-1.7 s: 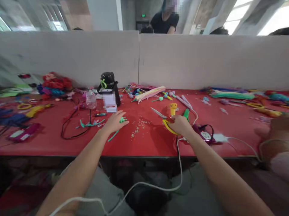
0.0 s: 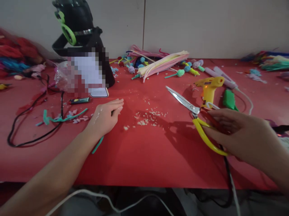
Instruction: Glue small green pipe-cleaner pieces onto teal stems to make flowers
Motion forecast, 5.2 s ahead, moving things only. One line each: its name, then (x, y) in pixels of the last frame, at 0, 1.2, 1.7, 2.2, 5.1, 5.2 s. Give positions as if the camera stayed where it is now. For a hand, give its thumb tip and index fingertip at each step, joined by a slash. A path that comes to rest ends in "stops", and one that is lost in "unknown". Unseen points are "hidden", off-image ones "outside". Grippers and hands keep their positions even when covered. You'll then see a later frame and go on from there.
scissors with yellow and red handles: (196, 112) hidden hidden (187, 129) (131, 90) (131, 90)
left hand: (121, 107)/(126, 105) (119, 106)/(125, 103) (119, 103)/(123, 101) (107, 93)/(121, 100) unknown

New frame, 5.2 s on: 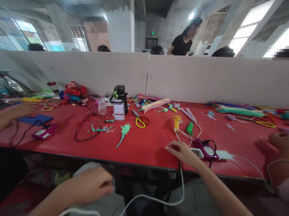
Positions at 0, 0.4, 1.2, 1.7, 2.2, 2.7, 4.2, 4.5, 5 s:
teal pipe-cleaner stem: (121, 140) (121, 140) (139, 128) (151, 136) stops
left hand: (109, 189)/(105, 190) (120, 136)/(119, 138) (142, 128)/(139, 130) (151, 139)/(150, 138) (150, 141)/(152, 143) (151, 138)/(152, 143) stops
right hand: (165, 148)/(167, 152) (151, 132)/(152, 134) (171, 125)/(178, 132) (152, 134)/(153, 137) (151, 133)/(153, 136) (150, 133)/(151, 136) (153, 131)/(153, 136) (153, 132)/(152, 137) (151, 134)/(151, 138)

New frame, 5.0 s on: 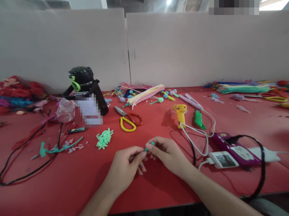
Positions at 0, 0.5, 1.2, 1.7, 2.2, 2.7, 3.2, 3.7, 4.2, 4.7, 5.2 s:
teal pipe-cleaner stem: (148, 148) (148, 150) (145, 146) (146, 147) (139, 141) (133, 134) (133, 135) (134, 136) (131, 133) stops
yellow hot glue gun: (181, 112) (181, 112) (181, 112) (176, 112) (171, 111) (171, 130) (178, 129) (174, 127) (151, 145) stops
left hand: (146, 152)/(148, 158) (146, 155)/(149, 160) (149, 147)/(146, 155) (151, 149)/(147, 157) (144, 143)/(140, 149) (137, 136)/(135, 142) (137, 137)/(135, 142) (138, 138)/(135, 143) (136, 135)/(133, 140) stops
right hand: (145, 145)/(146, 150) (149, 142)/(150, 146) (183, 116)/(186, 121) (176, 117)/(181, 126) (170, 124)/(171, 123) (164, 136)/(169, 137) (175, 133)/(160, 126) (174, 127)/(159, 124) (155, 154)/(154, 133) (153, 155)/(156, 132) (154, 155)/(158, 131)

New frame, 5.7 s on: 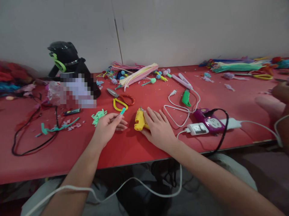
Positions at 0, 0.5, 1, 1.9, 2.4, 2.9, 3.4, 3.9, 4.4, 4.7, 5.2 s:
teal pipe-cleaner stem: (122, 112) (122, 113) (123, 114) (126, 116) (126, 116) (126, 115) (126, 116) (125, 117) (125, 116) (125, 116) (117, 115)
yellow hot glue gun: (140, 120) (149, 115) (151, 117) (150, 120) (151, 120) (150, 120) (150, 121) (150, 121) (150, 121) (149, 121) (148, 117)
left hand: (125, 114)/(124, 119) (125, 114)/(124, 119) (125, 116)/(123, 122) (126, 118)/(126, 124) (126, 119)/(126, 124) (126, 118)/(126, 124) (126, 119)/(126, 124) (125, 119)/(125, 125) (125, 119)/(125, 124) (124, 119)/(125, 125) (120, 115)/(119, 123)
right hand: (142, 127)/(144, 112) (140, 125)/(146, 122) (144, 124)/(146, 126) (142, 125)/(145, 129) (142, 125)/(139, 124) (142, 126)/(141, 127) (142, 125)/(142, 128) (142, 126)/(144, 130) (142, 126)/(144, 131) (141, 126)/(142, 130) (141, 120)/(149, 125)

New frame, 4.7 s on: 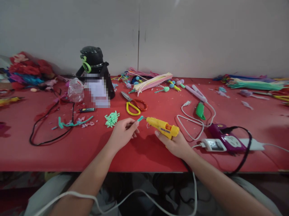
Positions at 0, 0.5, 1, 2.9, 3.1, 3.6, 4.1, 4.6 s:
teal pipe-cleaner stem: (140, 120) (133, 118) (132, 117) (138, 127) (138, 126) (138, 126) (138, 125) (139, 122)
yellow hot glue gun: (165, 128) (164, 123) (166, 118) stops
long translucent glue stick: hidden hidden hidden hidden hidden (152, 62) (174, 50) (241, 84)
left hand: (139, 122)/(138, 128) (137, 118)/(133, 126) (134, 118)/(132, 126) (134, 130)/(135, 136) (134, 129)/(135, 135) (134, 128)/(136, 136) (135, 127)/(136, 133) (137, 125)/(136, 130)
right hand: (156, 132)/(156, 136) (156, 126)/(163, 132) (183, 119)/(179, 111) (144, 83)/(145, 80) (145, 77)/(146, 74) (149, 63)/(149, 65) (171, 49)/(175, 48) (202, 82)/(199, 88)

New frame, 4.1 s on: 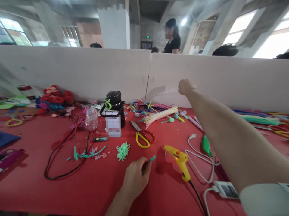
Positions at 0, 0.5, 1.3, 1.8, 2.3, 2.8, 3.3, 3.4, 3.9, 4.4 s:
teal pipe-cleaner stem: (152, 160) (154, 157) (155, 156) (157, 157) (158, 158) (158, 159) (163, 148) (165, 138) (174, 136) (175, 137)
yellow hot glue gun: (179, 158) (179, 158) (179, 158) (179, 158) (179, 158) (179, 158) (179, 158) (179, 158) (180, 152) (180, 153)
long translucent glue stick: (180, 90) (245, 136) outside outside outside outside outside outside (287, 194) (275, 183)
left hand: (150, 162)/(150, 169) (153, 161)/(151, 166) (155, 160)/(153, 163) (156, 161)/(153, 164) (157, 162)/(154, 165) (157, 163)/(154, 165) (162, 149)/(162, 152) (165, 141)/(164, 146) (174, 137)/(171, 143) (174, 139)/(171, 144)
right hand: (177, 89)/(180, 88) (210, 128)/(208, 131) (222, 165)/(216, 164) (220, 166)/(216, 165) (210, 166)/(210, 167) (207, 163)/(205, 165) (194, 157)/(192, 157) (194, 156)/(191, 156) (191, 151)/(192, 154) (189, 153)/(190, 156)

